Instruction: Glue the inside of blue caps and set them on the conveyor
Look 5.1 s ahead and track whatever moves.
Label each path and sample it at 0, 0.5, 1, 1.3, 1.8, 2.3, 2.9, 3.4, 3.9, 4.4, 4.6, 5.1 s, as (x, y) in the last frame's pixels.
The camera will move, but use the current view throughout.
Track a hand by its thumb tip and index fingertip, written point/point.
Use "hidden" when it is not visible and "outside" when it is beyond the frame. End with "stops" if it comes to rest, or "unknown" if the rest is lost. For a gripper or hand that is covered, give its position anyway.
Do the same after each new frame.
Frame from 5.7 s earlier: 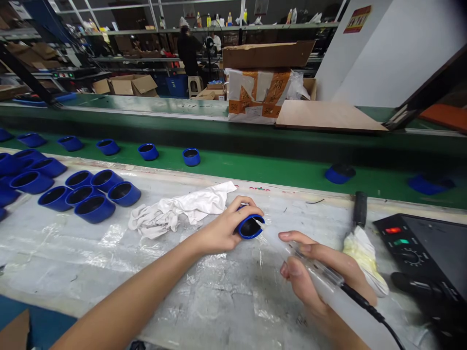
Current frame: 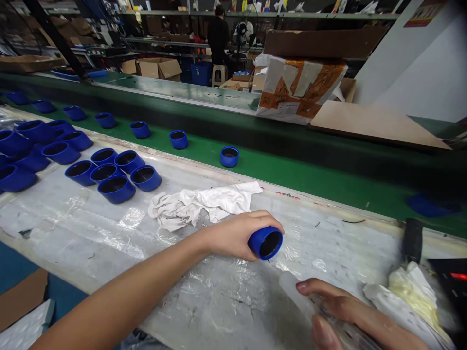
glue syringe with black cable: hidden hidden (321, 324) (335, 335) (353, 335) (365, 339) (380, 344) outside outside (399, 280) (405, 308) (344, 289)
blue cap: (266, 242) (275, 247) (282, 250) (289, 253) (294, 254) (293, 252) (292, 251) (279, 199) (231, 147) stops
blue cap: (145, 178) (145, 178) (145, 178) (145, 178) (145, 178) (145, 178) (145, 178) (145, 178) (145, 178) (241, 204) (259, 218) (261, 222)
left hand: (258, 257)/(283, 240) (260, 259)/(287, 246) (258, 258)/(286, 247) (264, 261)/(285, 248) (264, 259)/(285, 246) (265, 258)/(286, 244) (265, 257)/(285, 242) (265, 222)/(263, 187) (204, 168)/(195, 153) (244, 223)/(251, 187) (270, 243)/(273, 208) (271, 243)/(275, 218)

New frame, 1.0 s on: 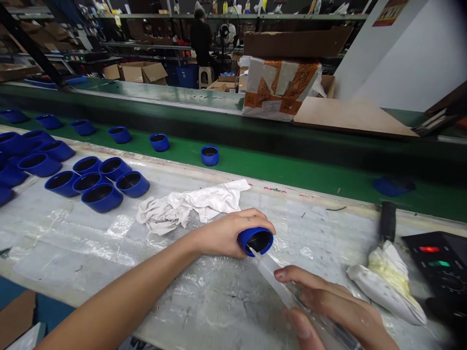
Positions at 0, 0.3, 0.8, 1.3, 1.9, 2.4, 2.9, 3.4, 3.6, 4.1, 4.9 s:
glue syringe with black cable: (303, 306) (315, 315) (330, 312) (341, 314) (353, 317) (428, 261) (431, 202) (365, 257) (372, 281) (323, 272) (315, 286)
blue cap: (256, 240) (262, 242) (267, 242) (266, 241) (266, 240) (257, 194) (208, 148) stops
blue cap: (132, 184) (132, 184) (132, 184) (132, 184) (132, 184) (132, 184) (132, 184) (229, 202) (248, 214) (250, 218) (250, 219)
left hand: (248, 253)/(274, 240) (255, 255)/(273, 241) (254, 254)/(273, 239) (255, 252)/(274, 236) (255, 252)/(273, 235) (254, 218)/(250, 184) (192, 170)/(182, 156) (234, 220)/(239, 185) (260, 238)/(261, 203) (260, 238)/(263, 213) (258, 237)/(264, 213)
right hand: (295, 296)/(297, 306) (296, 295)/(301, 307) (304, 284)/(311, 299) unknown

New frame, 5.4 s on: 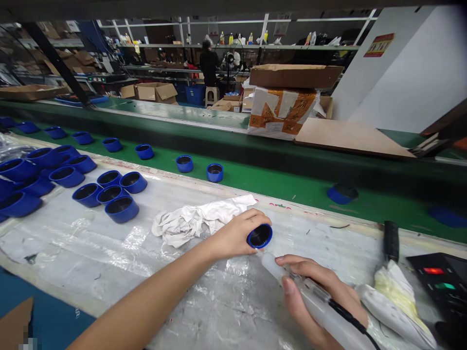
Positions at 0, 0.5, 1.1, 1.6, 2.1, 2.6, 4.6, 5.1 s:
glue syringe with black cable: (315, 303) (316, 300) (336, 300) (344, 302) (346, 297) (344, 294) hidden hidden
blue cap: (259, 235) (260, 238) (260, 237) (259, 237) (259, 236) (257, 234) (213, 165) (213, 165)
right hand: (287, 274)/(288, 274) (288, 272)/(292, 270) (297, 262)/(305, 258) (302, 260)/(309, 257) (304, 256)/(309, 256) (302, 261)/(305, 259) unknown

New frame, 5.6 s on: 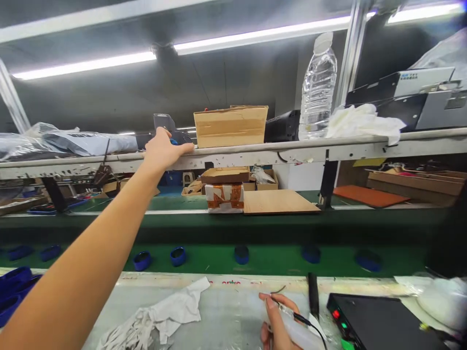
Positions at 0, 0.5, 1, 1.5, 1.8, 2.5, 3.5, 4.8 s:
glue syringe with black cable: hidden (310, 332) (313, 335) outside outside outside outside hidden
blue cap: (242, 255) (242, 255) (222, 289) (212, 320) (214, 325) (213, 325) (211, 326) (209, 325)
left hand: (192, 146)/(171, 138) (236, 230)/(233, 226) (228, 296)/(227, 269) (220, 344)/(226, 308) (220, 346)/(226, 316) outside/(226, 317) outside/(227, 319) outside/(229, 326)

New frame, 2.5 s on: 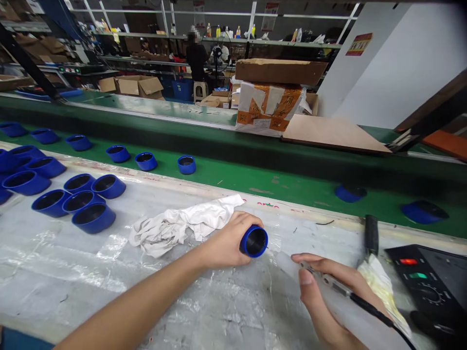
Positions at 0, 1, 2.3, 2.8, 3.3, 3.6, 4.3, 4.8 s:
glue syringe with black cable: (343, 301) (320, 309) hidden (315, 310) (324, 311) (329, 313) (344, 314) (345, 311)
left hand: (251, 256)/(263, 234) (250, 258)/(264, 237) (251, 259)/(267, 242) (254, 258)/(267, 243) (250, 256)/(267, 242) (249, 255)/(267, 241) stops
right hand: (302, 265)/(305, 268) (294, 277)/(297, 281) unknown

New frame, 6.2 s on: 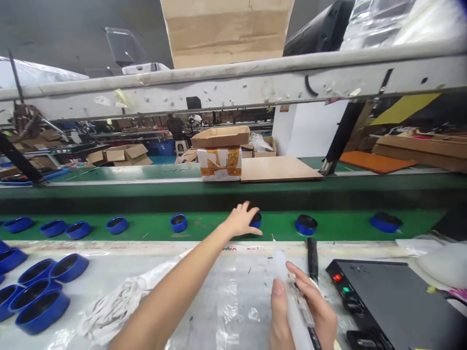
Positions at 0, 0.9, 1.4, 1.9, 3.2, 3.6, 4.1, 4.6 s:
glue syringe with black cable: (296, 306) (252, 338) (248, 343) (249, 343) outside outside outside outside
blue cap: (255, 220) (177, 300) (178, 301) (180, 300) (183, 304) (182, 304) stops
left hand: (255, 233)/(254, 210) (202, 322)/(213, 280) (204, 326)/(217, 287) (204, 327)/(218, 288) (205, 331)/(222, 290) (203, 332)/(222, 293) (205, 331)/(220, 299) (205, 331)/(219, 300)
right hand: (271, 279)/(290, 282) (232, 314)/(241, 311) (231, 319)/(234, 318) (230, 318)/(233, 320) (221, 330)/(223, 337) (216, 340)/(218, 344) (218, 339)/(214, 339) (221, 338)/(224, 329)

